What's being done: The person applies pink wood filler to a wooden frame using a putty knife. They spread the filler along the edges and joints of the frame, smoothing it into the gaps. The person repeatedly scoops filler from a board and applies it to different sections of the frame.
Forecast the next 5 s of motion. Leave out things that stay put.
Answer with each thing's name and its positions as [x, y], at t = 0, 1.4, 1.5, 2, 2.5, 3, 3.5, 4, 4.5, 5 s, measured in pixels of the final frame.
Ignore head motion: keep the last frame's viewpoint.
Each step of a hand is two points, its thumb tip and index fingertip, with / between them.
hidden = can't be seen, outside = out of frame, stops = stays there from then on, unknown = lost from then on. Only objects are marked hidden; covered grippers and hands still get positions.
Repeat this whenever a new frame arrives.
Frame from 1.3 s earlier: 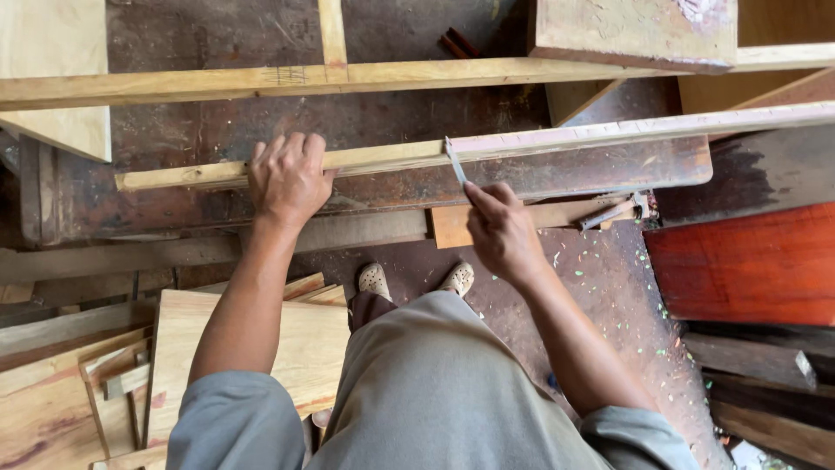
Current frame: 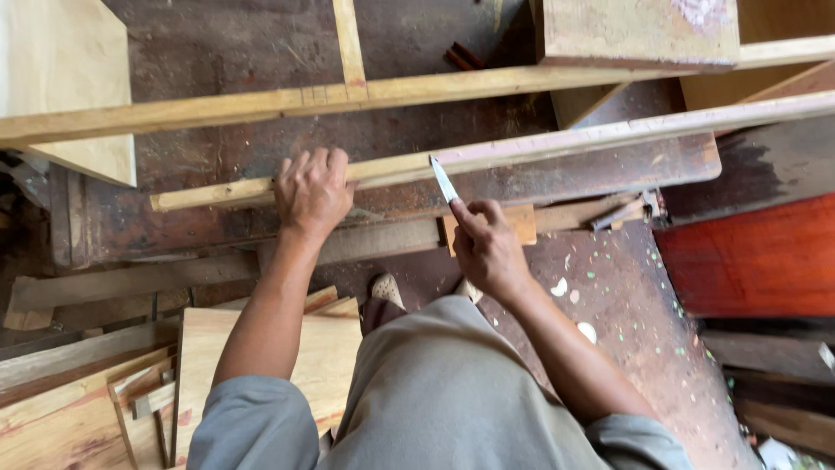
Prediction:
putty knife with dark handle: [451, 196] [704, 1] [696, 3] [698, 106] [530, 203] [534, 212] [512, 199] [522, 195] [476, 199] [453, 205]
long wooden plank with pink-coated edge: [535, 148] [549, 157] [542, 154] [553, 156] [557, 169] [567, 161] [568, 151] [570, 151] [563, 153] [563, 157]
left hand: [350, 172]/[334, 167] [347, 199]/[332, 196] [352, 195]/[331, 189] [397, 192]/[387, 177] [329, 211]/[301, 207] [336, 220]/[314, 207] [320, 213]/[309, 201] [321, 214]/[308, 202] [320, 216]/[307, 207] [315, 210]/[309, 198]
right hand: [459, 226]/[451, 200] [717, 6]/[706, 6] [717, 13]/[705, 5] [707, 130]/[701, 125] [533, 219]/[531, 207] [538, 234]/[537, 221] [520, 217]/[519, 197] [532, 220]/[526, 202] [491, 229]/[485, 208] [474, 226]/[467, 211]

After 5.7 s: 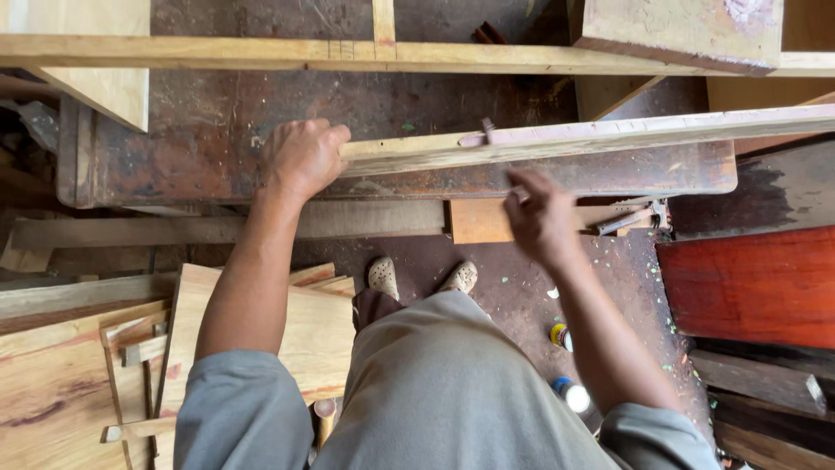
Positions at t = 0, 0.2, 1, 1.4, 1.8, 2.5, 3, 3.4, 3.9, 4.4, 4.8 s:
putty knife with dark handle: [502, 159] [465, 170] [450, 186] [463, 164] [441, 174] [418, 176] [395, 156] [399, 161] [362, 183] [356, 166] [356, 169]
long wooden plank with pink-coated edge: [594, 137] [591, 131] [582, 137] [564, 133] [551, 132] [538, 131] [535, 136] [521, 137] [519, 140] [509, 134] [505, 137]
left hand: [344, 152]/[339, 142] [345, 155]/[336, 143] [340, 161]/[327, 148] [316, 154]/[298, 148] [311, 150]/[300, 154] [308, 147]/[303, 152] [312, 152]/[304, 147] [311, 151]/[301, 150] [313, 151]/[299, 141] [307, 153]/[287, 123] [311, 153]/[293, 134]
right hand: [513, 186]/[506, 167] [486, 198]/[478, 178] [467, 213]/[459, 191] [477, 195]/[473, 170] [456, 207]/[449, 179] [442, 205]/[431, 177] [408, 195]/[398, 168] [414, 197]/[403, 172] [379, 218]/[367, 183] [365, 200]/[354, 171] [373, 209]/[362, 183]

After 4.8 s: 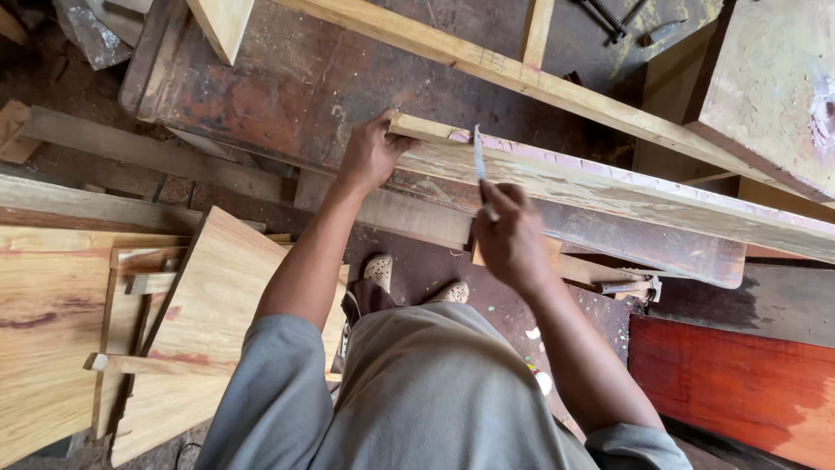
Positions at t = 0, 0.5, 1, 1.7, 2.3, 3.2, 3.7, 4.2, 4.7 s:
putty knife with dark handle: [480, 175] [448, 176] [445, 167] [434, 162] [415, 154] [560, 188] [719, 265] [798, 266] outside
long wooden plank with pink-coated edge: [620, 192] [620, 190] [622, 192] [617, 184] [615, 185] [659, 191] [682, 207] [677, 217] [652, 215]
left hand: [422, 142]/[414, 118] [416, 139]/[410, 109] [418, 141]/[403, 135] [416, 137]/[410, 129] [416, 139]/[408, 132] [412, 135]/[411, 127] [411, 141]/[408, 132] [410, 149]/[398, 131] [407, 162]/[390, 138]
right hand: [482, 218]/[479, 190] [455, 218]/[453, 182] [448, 199]/[443, 170] [443, 204]/[443, 173] [419, 192]/[418, 160] [569, 238]/[573, 191] [692, 277]/[735, 257] [776, 267]/[818, 245] outside

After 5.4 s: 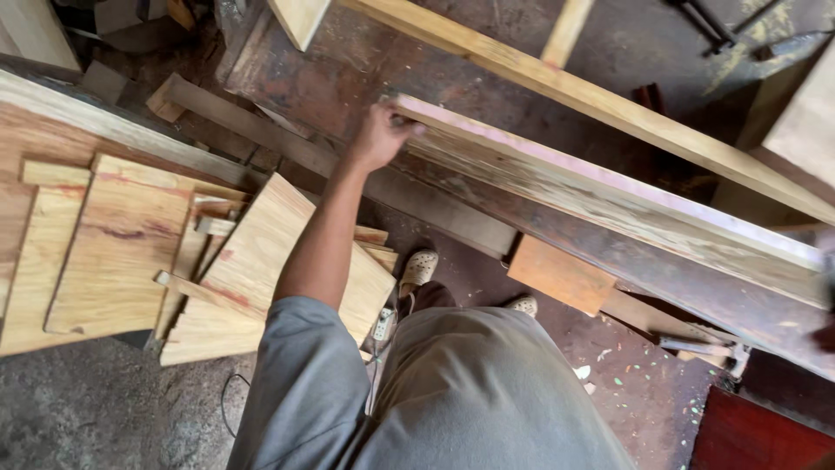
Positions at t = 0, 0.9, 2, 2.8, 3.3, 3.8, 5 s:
putty knife with dark handle: [828, 272] [499, 250] [465, 146] [444, 114] [439, 106] [457, 97] [478, 169]
long wooden plank with pink-coated edge: [613, 202] [648, 191] [767, 253] [689, 216] [751, 241] [749, 230] [778, 256]
left hand: [425, 126]/[421, 109] [462, 109]/[456, 104] [477, 162]/[468, 162] [482, 161]/[477, 163] [482, 163]/[475, 165] [481, 161]/[476, 165] [474, 164]/[469, 162]
right hand: [741, 271]/[739, 254] [507, 260]/[510, 247] [481, 176]/[472, 154] [448, 138]/[465, 139] [449, 114]/[465, 120] [477, 99]/[497, 104] [484, 202]/[482, 169]

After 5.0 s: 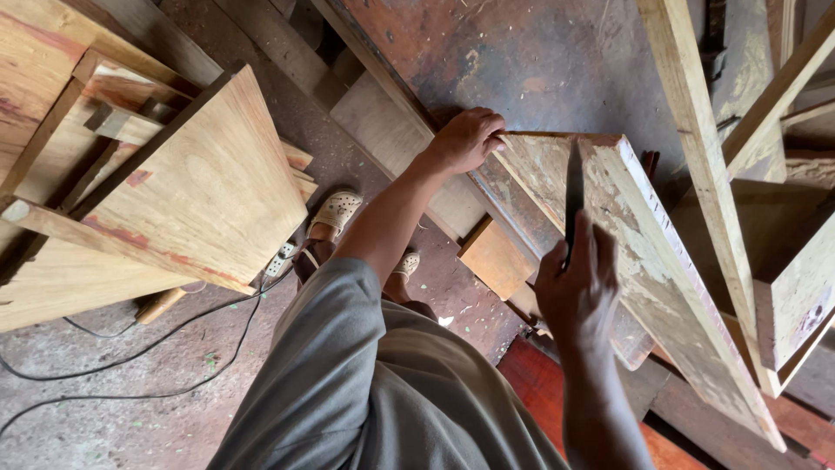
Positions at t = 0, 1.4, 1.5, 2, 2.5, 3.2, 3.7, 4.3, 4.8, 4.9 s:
putty knife with dark handle: [574, 206] [531, 181] [523, 172] [523, 172] [547, 234] outside outside [535, 199] [504, 170] [502, 170]
long wooden plank with pink-coated edge: [659, 274] [653, 266] [650, 262] [654, 253] [645, 265] stops
left hand: [503, 146]/[494, 140] [500, 144]/[485, 134] [497, 141]/[482, 135] [490, 138]/[478, 137] [454, 133]/[449, 118] [465, 132]/[459, 105] [484, 138]/[479, 107] [461, 149]/[486, 107] [449, 120]/[490, 82] [447, 125]/[486, 83]
right hand: [568, 245]/[584, 212] [529, 207]/[541, 182] [526, 213]/[534, 179] [515, 216]/[530, 183] [563, 284]/[561, 229] outside/[834, 367] outside [540, 223]/[546, 197] [511, 202]/[513, 174] [505, 207]/[512, 178]

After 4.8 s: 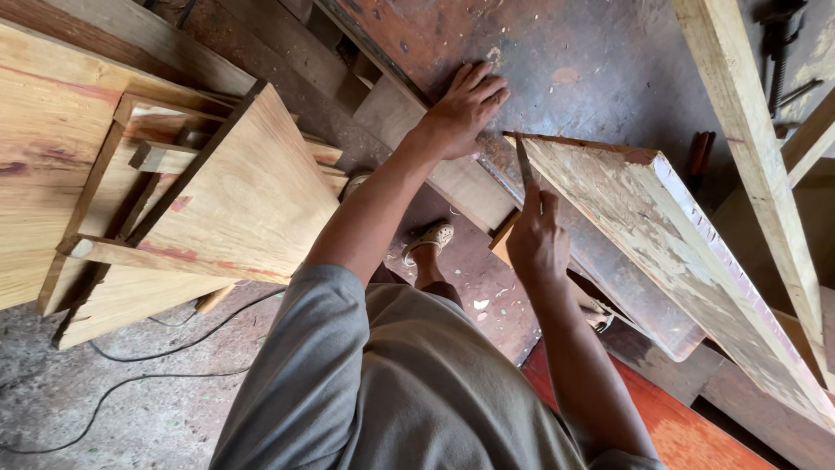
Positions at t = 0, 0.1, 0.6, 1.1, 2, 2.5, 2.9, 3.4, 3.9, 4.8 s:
putty knife with dark handle: [527, 178] [525, 179] [515, 171] [522, 162] [524, 185] [557, 181] [590, 232] outside [829, 363] [826, 398]
long wooden plank with pink-coated edge: [678, 255] [678, 255] [678, 255] [678, 255] [678, 255] [678, 255] [678, 255] [678, 255] [678, 255] [674, 323]
left hand: [471, 126]/[512, 87] [469, 132]/[507, 88] [475, 134]/[511, 95] [482, 156]/[515, 98] [475, 156]/[507, 98] [469, 153]/[501, 96] [460, 147]/[488, 86] [455, 161]/[467, 127] [446, 233]/[437, 217] [719, 386]/[769, 378]
right hand: [534, 209]/[536, 182] [528, 215]/[535, 187] [505, 211]/[524, 186] [510, 196]/[532, 184] [515, 223]/[527, 210] [548, 220]/[562, 191] [604, 283]/[601, 248] [823, 443]/[824, 423] [826, 377]/[820, 372] [823, 413]/[816, 400]

